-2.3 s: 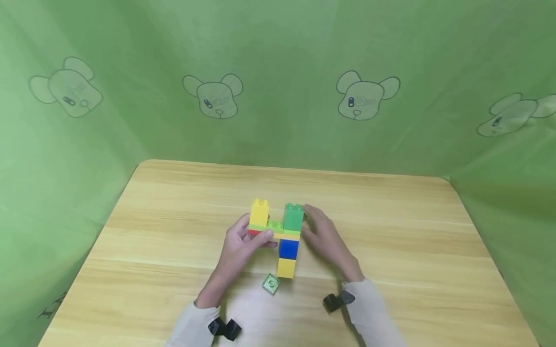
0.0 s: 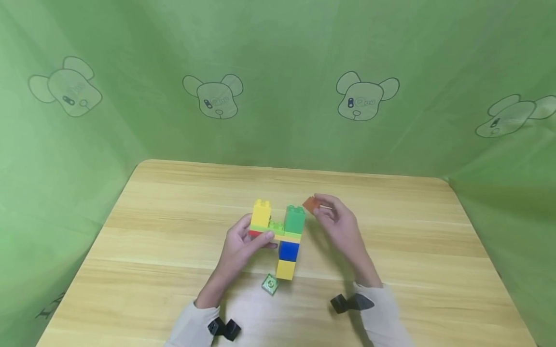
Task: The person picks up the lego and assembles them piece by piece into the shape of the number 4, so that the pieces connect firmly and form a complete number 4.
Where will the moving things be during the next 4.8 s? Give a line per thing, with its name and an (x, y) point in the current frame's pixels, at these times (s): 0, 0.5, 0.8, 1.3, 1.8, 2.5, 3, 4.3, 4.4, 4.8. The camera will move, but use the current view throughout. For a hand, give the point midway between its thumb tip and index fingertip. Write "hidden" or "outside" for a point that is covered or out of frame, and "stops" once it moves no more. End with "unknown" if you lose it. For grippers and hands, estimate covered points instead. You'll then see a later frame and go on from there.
multicolored lego assembly: (281, 237) (283, 239) (284, 239) (286, 240) (286, 239) (286, 241) (286, 241) (291, 238) stops
left hand: (284, 223) (286, 224) (288, 225) (289, 226) (289, 224) (290, 225) (291, 226) (292, 230) (292, 235) (292, 253)
right hand: (327, 203) (327, 200) (327, 204) (323, 208) (313, 217) (311, 217) (311, 220) (317, 217) stops

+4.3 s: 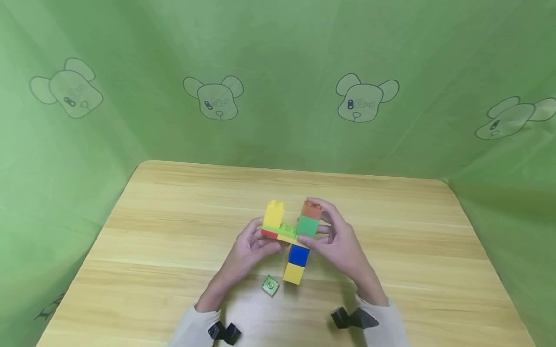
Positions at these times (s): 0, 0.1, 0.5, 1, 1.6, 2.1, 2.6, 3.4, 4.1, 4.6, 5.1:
light green lego brick: (270, 285) (270, 285) (270, 285) (271, 283) (269, 281) (270, 275) (270, 265) (261, 244) (256, 221) (262, 206) (271, 198)
left hand: (292, 231) (292, 236) (292, 254) (294, 281) (294, 285) (293, 275) (291, 261) (279, 240) (269, 215) (274, 200) (283, 193)

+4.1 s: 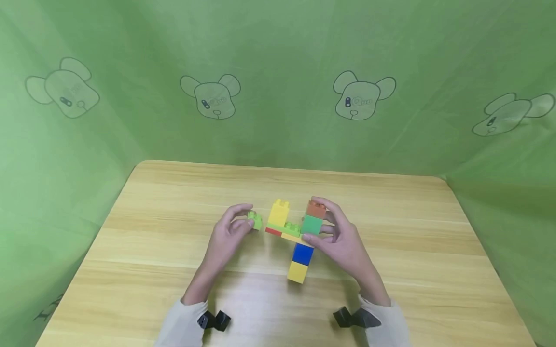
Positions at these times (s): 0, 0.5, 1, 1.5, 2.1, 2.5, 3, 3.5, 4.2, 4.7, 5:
multicolored lego assembly: (295, 238) (293, 240) (294, 241) (294, 243) (294, 246) (296, 250) (297, 254) (296, 253) (293, 252) (290, 248) (289, 249)
brown lego brick: (316, 209) (314, 211) (315, 211) (314, 212) (312, 214) (314, 215) (315, 217) (313, 218) (310, 216) (302, 218) (300, 221)
light green lego brick: (255, 220) (260, 204) (269, 196) (279, 200) (278, 207) (277, 210) (278, 214) (276, 215) (274, 213) (273, 216) (273, 219)
left hand: (267, 213) (272, 198) (281, 192) (292, 196) (300, 214) (299, 228) (299, 231) (297, 230) (296, 228) (291, 227) (291, 229)
right hand: (321, 216) (319, 218) (320, 218) (320, 219) (318, 221) (321, 223) (322, 224) (320, 225) (317, 222) (313, 221) (311, 224)

